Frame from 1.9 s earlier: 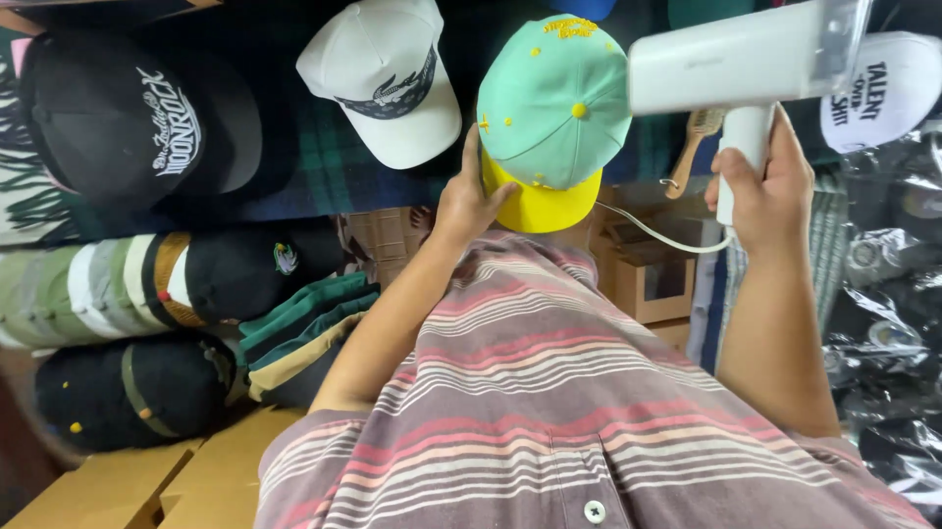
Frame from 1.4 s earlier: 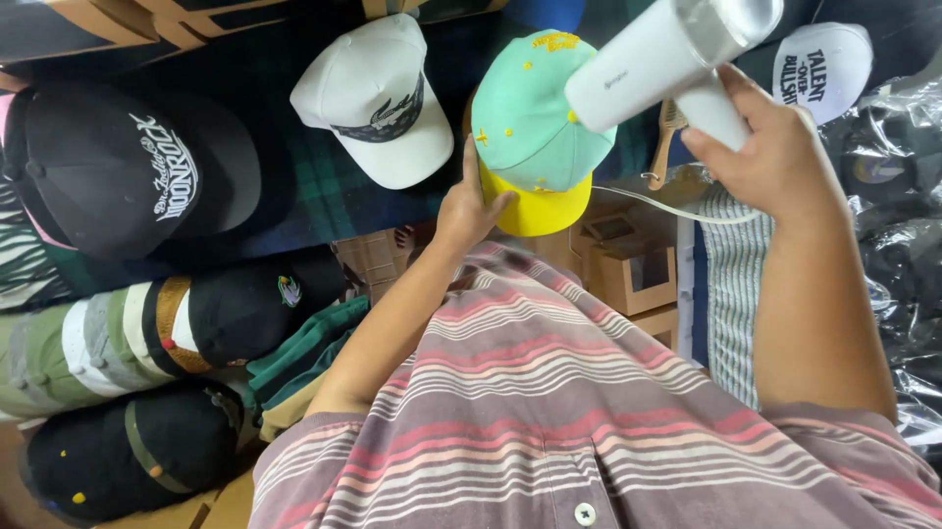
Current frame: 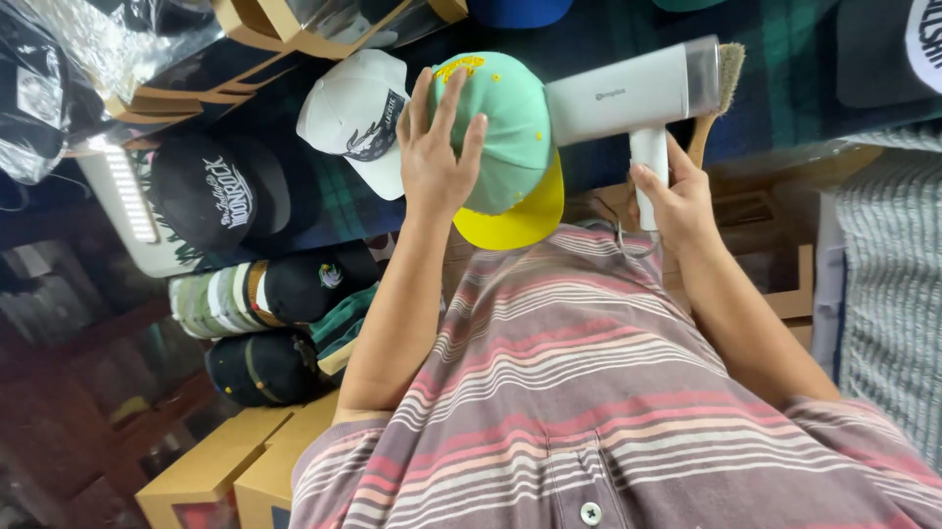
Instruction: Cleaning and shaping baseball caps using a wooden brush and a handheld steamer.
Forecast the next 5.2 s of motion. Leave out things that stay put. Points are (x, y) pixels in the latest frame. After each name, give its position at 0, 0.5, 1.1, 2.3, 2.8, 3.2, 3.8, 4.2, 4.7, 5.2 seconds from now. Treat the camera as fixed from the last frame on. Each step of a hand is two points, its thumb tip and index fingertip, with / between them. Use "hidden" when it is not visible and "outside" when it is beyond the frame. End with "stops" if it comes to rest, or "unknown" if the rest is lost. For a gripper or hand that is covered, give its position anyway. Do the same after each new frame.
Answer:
mint green cap with yellow brim: (500, 147) (512, 142) (508, 149) (485, 146) (495, 175) (488, 151) (508, 154) (510, 140) (509, 163) (505, 154)
white handheld steamer: (640, 100) (624, 31) (532, 23) (411, 104) (339, 201) (435, 66) (585, 193) (452, 243) (482, 270) (609, 236)
left hand: (479, 118)/(460, 73) (474, 119)/(465, 76) (432, 121)/(434, 91) (439, 187)/(445, 166) (466, 233)/(472, 197) (456, 232)/(467, 201) (474, 218)/(484, 199) (465, 212)/(483, 199) (421, 194)/(475, 198) (441, 191)/(479, 193)
right hand: (631, 166)/(639, 130) (642, 110)/(644, 54) (597, 62)/outside (418, 82)/(433, 41) (364, 198)/(362, 168) (486, 82)/outside (584, 251)/(613, 222) (494, 304)/(492, 251) (524, 319)/(519, 278) (609, 295)/(633, 290)

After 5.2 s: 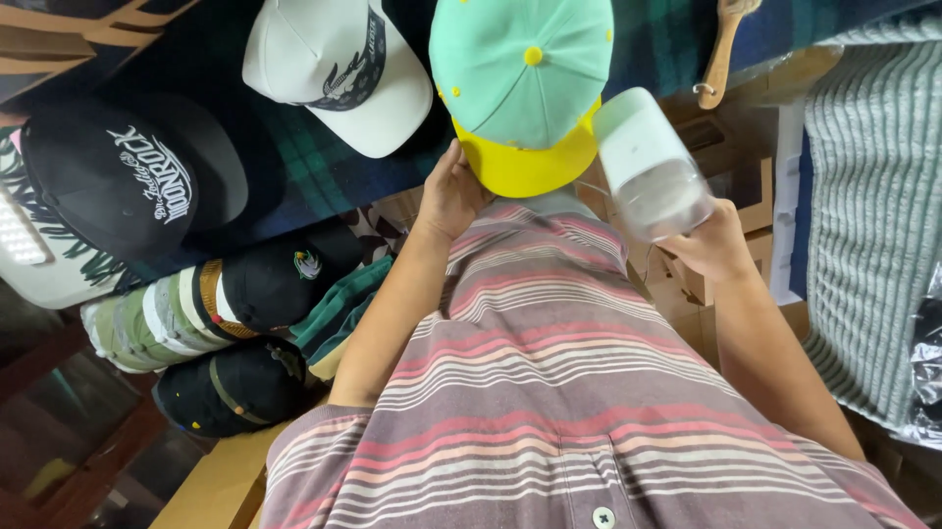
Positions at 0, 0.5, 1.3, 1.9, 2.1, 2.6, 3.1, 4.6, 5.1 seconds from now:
mint green cap with yellow brim: (524, 82) (527, 67) (536, 63) (533, 63) (532, 65) (540, 115) (555, 144) (632, 278) (559, 145)
white handheld steamer: (651, 165) outside outside stops
left hand: (451, 137)/(492, 135) (446, 116)/(444, 97) (478, 79)/(433, 62) (459, 83)/(434, 68) (463, 82)/(430, 64) (457, 123)/(442, 82) (473, 209)/(454, 114) (565, 282)/(589, 243) (504, 185)/(497, 155)
right hand: (648, 230)/(672, 221) (686, 15)/(656, 26) (637, 39)/(625, 14) (636, 20)/outside (610, 38)/outside (610, 79)/(619, 20) (653, 81)/(661, 49) (731, 197)/(675, 194) (650, 88)/(629, 63)

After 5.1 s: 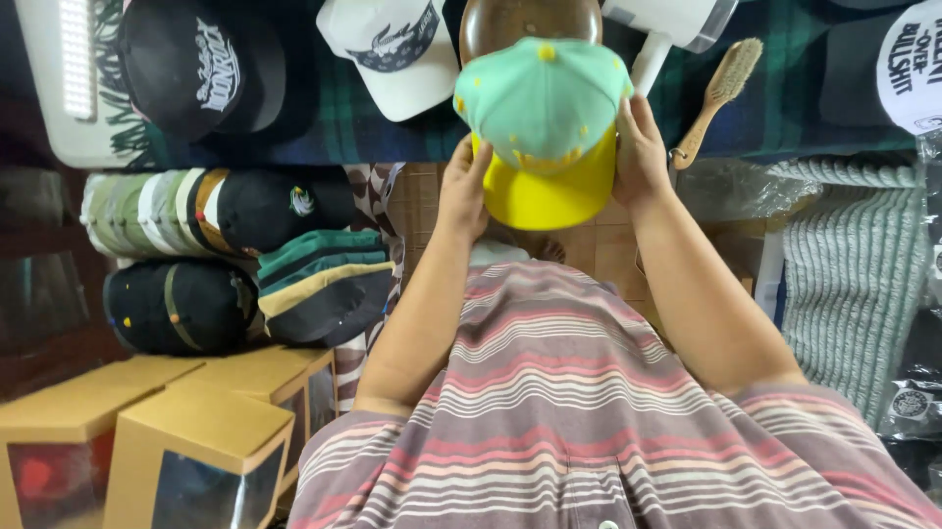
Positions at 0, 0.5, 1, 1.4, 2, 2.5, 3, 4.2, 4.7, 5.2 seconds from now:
mint green cap with yellow brim: (543, 129) (533, 113) (524, 105) (519, 92) (522, 94) (523, 86) (524, 82) (533, 171) (590, 258) (641, 225)
left hand: (487, 144)/(492, 128) (484, 122)/(448, 85) (478, 100)/(451, 68) (463, 93)/(445, 65) (507, 38)/(449, 29) (503, 3)/outside (513, 6)/outside (457, 98)/(475, 100) (501, 179)/(540, 205) (552, 164)/(573, 186)
right hand: (625, 98)/(615, 80) (608, 104)/(599, 83) (596, 81)/(604, 58) (567, 49)/(605, 31) (558, 25)/outside (578, 9)/outside (544, 12)/outside (619, 116)/(586, 113) (694, 178)/(646, 178) (728, 184)/(676, 177)

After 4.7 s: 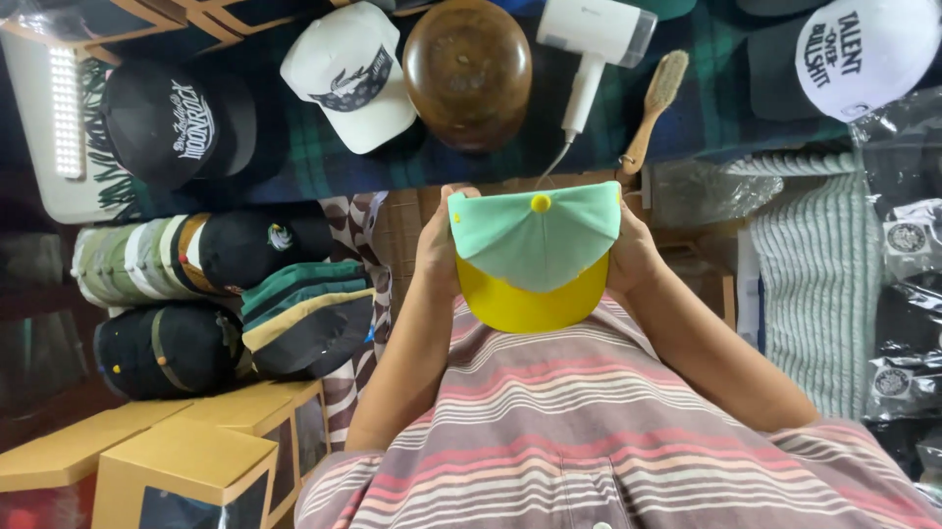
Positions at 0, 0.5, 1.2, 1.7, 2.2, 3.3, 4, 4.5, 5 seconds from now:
mint green cap with yellow brim: (534, 254) (578, 218) (451, 63) (409, 39) (497, 72) outside outside outside outside
white handheld steamer: (595, 35) (595, 35) (595, 35) (595, 35) (595, 35) (582, 67) (568, 74) (572, 71) (591, 57)
left hand: (439, 187)/(477, 208) (485, 169)/(513, 190) (369, 30)/(410, 63) (366, 92)/(405, 90) (447, 112)/(471, 110) (585, 133)/(565, 101) (582, 124)/(546, 94) (581, 129)/(554, 98) (611, 115)/(585, 73)
right hand: (623, 172)/(579, 176) (651, 173)/(604, 171) (546, 55)/(516, 69) (524, 71)/(496, 74) (585, 131)/(573, 103) outside (706, 0)/outside (698, 4)/(689, 8) (708, 19)/(704, 24)

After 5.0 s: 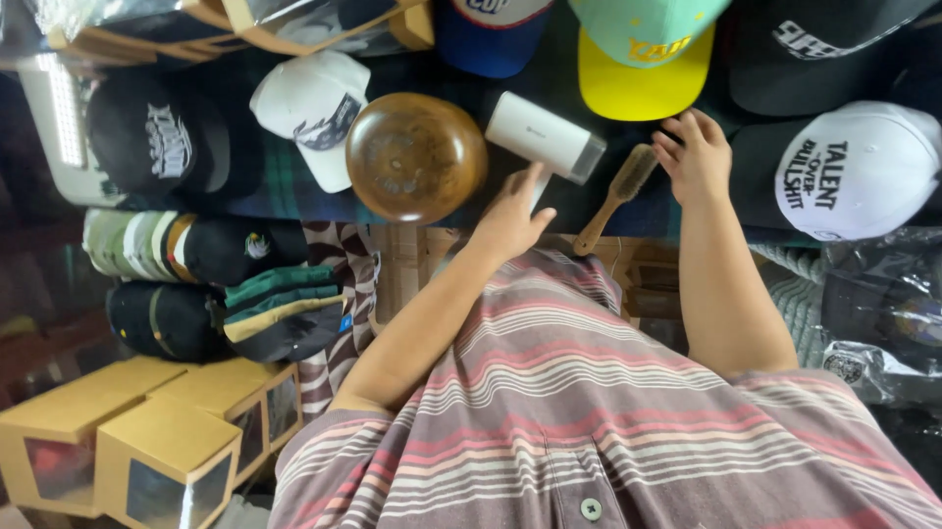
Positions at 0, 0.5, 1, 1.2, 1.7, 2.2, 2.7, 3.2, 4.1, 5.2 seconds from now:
black cap with white Moonrock lettering: (156, 135) (156, 135) (156, 135) (156, 135) (143, 159) (349, 239) (386, 204) (385, 169) (388, 169) (433, 183)
left hand: (553, 216)/(537, 164) (393, 180)/(403, 156) (226, 188)/(232, 186) (197, 182)/(226, 185) (189, 184)/(191, 188) (284, 198)/(302, 194) (313, 212)/(325, 208) (332, 216)/(346, 223) (310, 193)/(317, 177) (369, 201)/(374, 175)
right hand: (689, 114)/(691, 110) (617, 172)/(612, 163) (339, 199)/(335, 187) (296, 206)/(294, 195) (300, 210)/(297, 201) (431, 176)/(418, 170) (416, 158)/(407, 124) (416, 71)/(404, 73) (462, 136)/(462, 116) (470, 223)/(470, 213)

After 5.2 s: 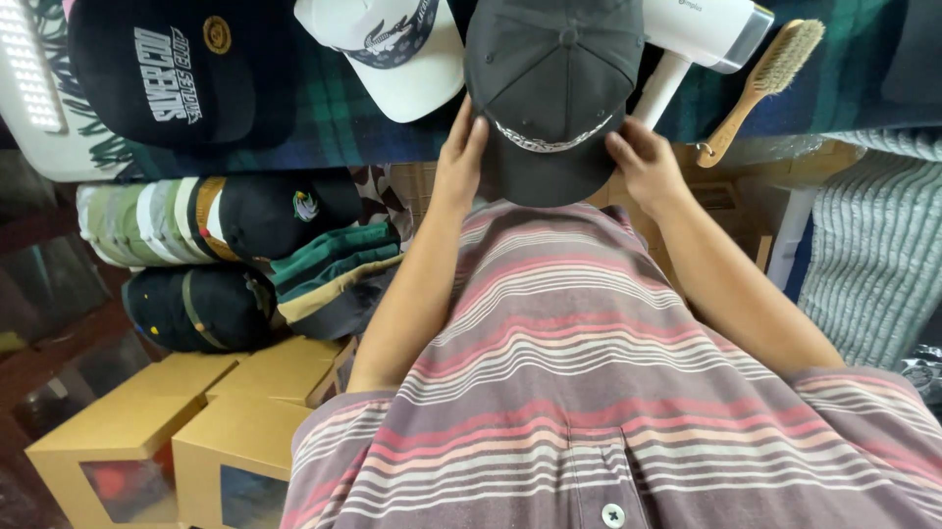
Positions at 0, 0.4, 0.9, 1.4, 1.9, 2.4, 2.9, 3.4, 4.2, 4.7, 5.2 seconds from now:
black cap with white Moonrock lettering: (552, 91) (546, 103) (542, 104) (542, 117) (543, 119) (541, 119) (543, 118) (532, 111) (573, 95) (572, 79) (541, 79)
wooden brush: (762, 85) (762, 85) (762, 85) (762, 85) (762, 85) (762, 85) (762, 85) (745, 82) (617, 67) (631, 123) (610, 187)
left hand: (483, 120)/(472, 92) (488, 143)/(499, 149) (488, 154)/(506, 155) (545, 173)/(523, 163) (543, 172)/(525, 164) (537, 171)/(523, 164) (528, 166)/(518, 163) (475, 150)/(464, 144) (546, 69)/(558, 13) (547, 82)/(554, 28) (524, 105)/(473, 3)
right hand: (610, 133)/(599, 124) (596, 154)/(592, 156) (598, 147)/(589, 147) (587, 147)/(587, 134) (564, 185)/(564, 180) (566, 169)/(571, 156) (666, 103)/(659, 103) (720, 132)/(753, 105) (624, 120)/(636, 76) (637, 173)/(644, 136) (613, 213)/(620, 185)

